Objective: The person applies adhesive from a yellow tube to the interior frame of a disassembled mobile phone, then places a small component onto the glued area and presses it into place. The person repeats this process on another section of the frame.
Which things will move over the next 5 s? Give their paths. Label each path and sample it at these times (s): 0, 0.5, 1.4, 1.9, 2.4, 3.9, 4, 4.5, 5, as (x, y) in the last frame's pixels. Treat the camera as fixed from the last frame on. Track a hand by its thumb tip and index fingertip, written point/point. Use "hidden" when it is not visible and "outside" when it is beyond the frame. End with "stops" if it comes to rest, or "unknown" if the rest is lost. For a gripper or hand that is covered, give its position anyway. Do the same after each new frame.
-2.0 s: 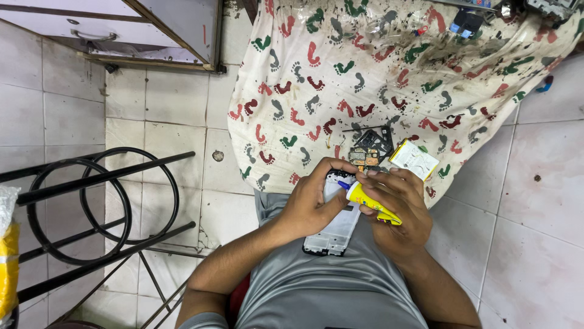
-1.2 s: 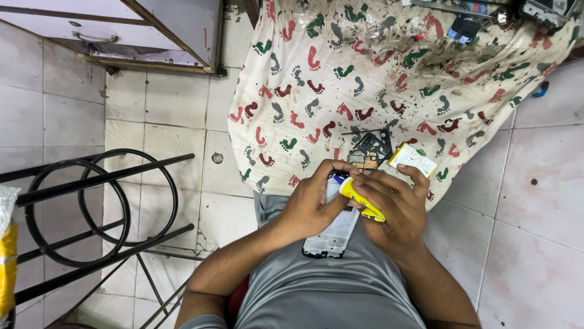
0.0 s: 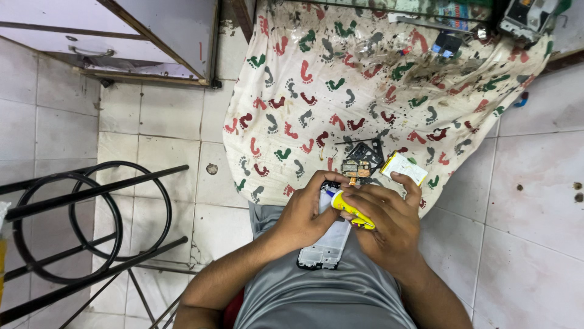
phone frame, silver with black rim: (327, 227) (311, 215) (291, 196) (312, 194) (315, 198) (308, 199) (307, 200) (312, 200) (275, 168)
yellow glue tube with blue nozzle: (349, 208) (392, 177) hidden hidden (292, 169) hidden hidden hidden (304, 179)
left hand: (333, 210)/(341, 180) (324, 185)/(322, 162) (302, 171)/(302, 159) (321, 177)/(320, 158) (322, 190)/(321, 161) (293, 176)/(312, 160) (294, 176)/(311, 160) (297, 175)/(311, 166) (246, 142)/(259, 129)
right hand: (345, 212)/(349, 197) (383, 185)/(386, 165) (339, 155)/(341, 148) (351, 172)/(352, 167) (316, 177)/(328, 166) (314, 187)/(307, 175) (312, 187)/(305, 176) (340, 186)/(348, 177) (317, 188)/(303, 170)

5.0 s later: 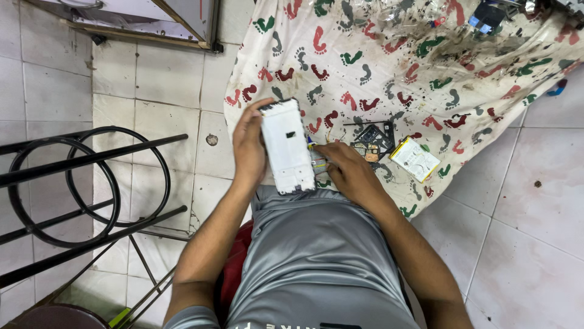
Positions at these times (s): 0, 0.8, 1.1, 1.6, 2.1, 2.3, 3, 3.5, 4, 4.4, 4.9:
phone frame, silver with black rim: (287, 146) (326, 173) (327, 177) (331, 179) (334, 179) stops
yellow glue tube with blue nozzle: (318, 159) (367, 188) (350, 190) (353, 190) (387, 194) (374, 188) (374, 187) (367, 192) (367, 191) (371, 189) (375, 187)
left hand: (258, 115)/(272, 101) (294, 157)/(299, 128) (296, 167)/(304, 139) (303, 172)/(308, 145) (300, 171)/(307, 144) (302, 171)/(309, 144) (304, 175)/(309, 148) stops
right hand: (332, 170)/(317, 149) (362, 185)/(378, 176) (345, 189)/(355, 177) (348, 186)/(357, 176) (377, 189)/(394, 180) (368, 187)/(382, 177) (367, 183)/(381, 176) (361, 187)/(373, 179) (361, 187)/(372, 180) (364, 185)/(377, 177) (367, 182)/(382, 176)

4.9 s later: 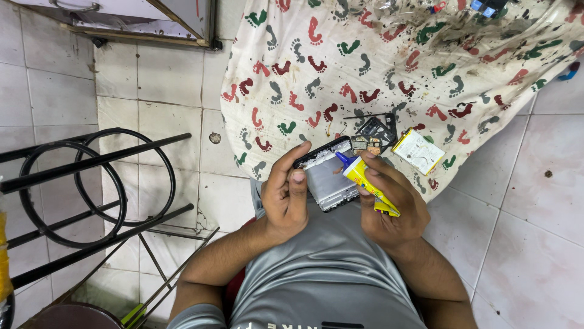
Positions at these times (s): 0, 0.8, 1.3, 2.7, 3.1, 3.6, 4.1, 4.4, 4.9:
phone frame, silver with black rim: (329, 175) (328, 172) (328, 172) (324, 167) (293, 145) (297, 145) (307, 160) (326, 168) (330, 170)
yellow glue tube with blue nozzle: (368, 184) (379, 179) (374, 181) (383, 169) (344, 120) (353, 106) stops
tiny flex cable with yellow tab: hidden hidden hidden hidden hidden hidden (355, 136) (343, 162) (336, 157)
left hand: (298, 173)/(303, 146) (297, 173)/(302, 147) (296, 173)/(301, 147) (292, 167)/(296, 141) (256, 132)/(259, 107) (264, 133)/(265, 109) (289, 133)/(301, 124) (331, 160)/(333, 154) (328, 159)/(331, 155)
right hand: (360, 178)/(374, 172) (373, 176)/(384, 166) (369, 176)/(379, 167) (379, 165)/(392, 158) (351, 136)/(342, 108) (336, 128)/(335, 111) (362, 136)/(367, 134) (352, 165)/(359, 159) (335, 170)/(342, 151)

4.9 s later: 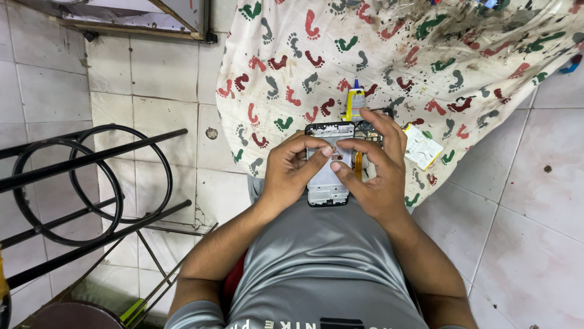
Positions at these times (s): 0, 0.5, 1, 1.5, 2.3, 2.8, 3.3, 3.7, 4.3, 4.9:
tiny flex cable with yellow tab: (336, 151) (336, 157) (336, 157) (350, 152) (350, 159) (355, 157) (357, 157) (357, 156) (347, 161) (340, 156)
left hand: (327, 153)/(331, 149) (330, 156)/(333, 153) (331, 158)/(333, 156) (326, 158)/(329, 157) (339, 167)/(341, 160) (333, 166)/(351, 143) (339, 163)/(332, 159) (333, 157)/(341, 153) (335, 157)/(340, 157) (333, 156)/(334, 154)
right hand: (335, 164)/(342, 145) (340, 156)/(346, 154) (344, 155)/(349, 153) (354, 149)/(360, 148) (355, 151)/(360, 148) (360, 149)/(365, 145) (363, 149)/(368, 144) (363, 149)/(368, 143) (355, 157)/(358, 151) (339, 173)/(347, 158)

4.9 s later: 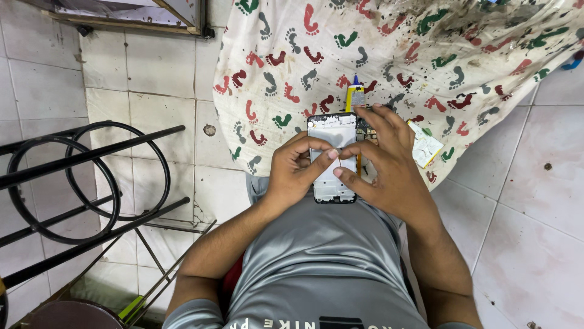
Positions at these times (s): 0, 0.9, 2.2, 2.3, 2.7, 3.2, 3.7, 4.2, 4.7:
phone frame, silver with black rim: (333, 158) (334, 156) (339, 176) (340, 175) (338, 177) (337, 183) stops
tiny flex cable with yellow tab: (339, 154) (335, 157) (345, 145) (344, 146) (341, 149) (340, 162) stops
left hand: (332, 154)/(332, 152) (331, 157)/(332, 151) (337, 170)/(326, 126) (337, 170)/(328, 130) (331, 164)/(324, 132) (332, 174)/(325, 150) stops
right hand: (338, 172)/(347, 156) (335, 165)/(334, 154) (360, 145)/(366, 140) (359, 145)/(366, 142) (357, 151)/(366, 151) (357, 166)/(366, 168) (356, 168)/(368, 171) (366, 167)/(379, 171) (359, 168)/(373, 172)

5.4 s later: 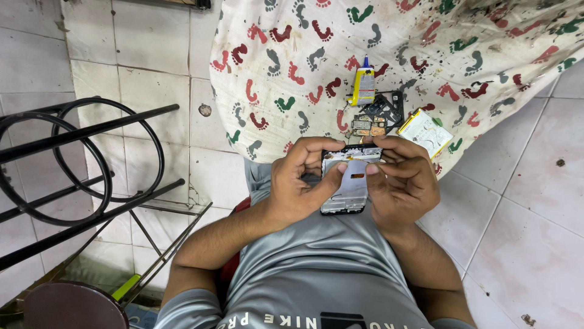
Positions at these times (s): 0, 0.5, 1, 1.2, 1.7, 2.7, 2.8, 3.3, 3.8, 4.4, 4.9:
left hand: (342, 167)/(337, 142) (342, 168)/(337, 144) (341, 164)/(336, 146) (339, 161)/(333, 148) (337, 161)/(328, 149) stops
right hand: (370, 164)/(384, 167) (368, 163)/(382, 167) (364, 165)/(379, 168) (363, 167)/(377, 169) (359, 169)/(373, 169) (359, 166)/(374, 164) (359, 166)/(373, 165) (360, 165)/(375, 165) stops

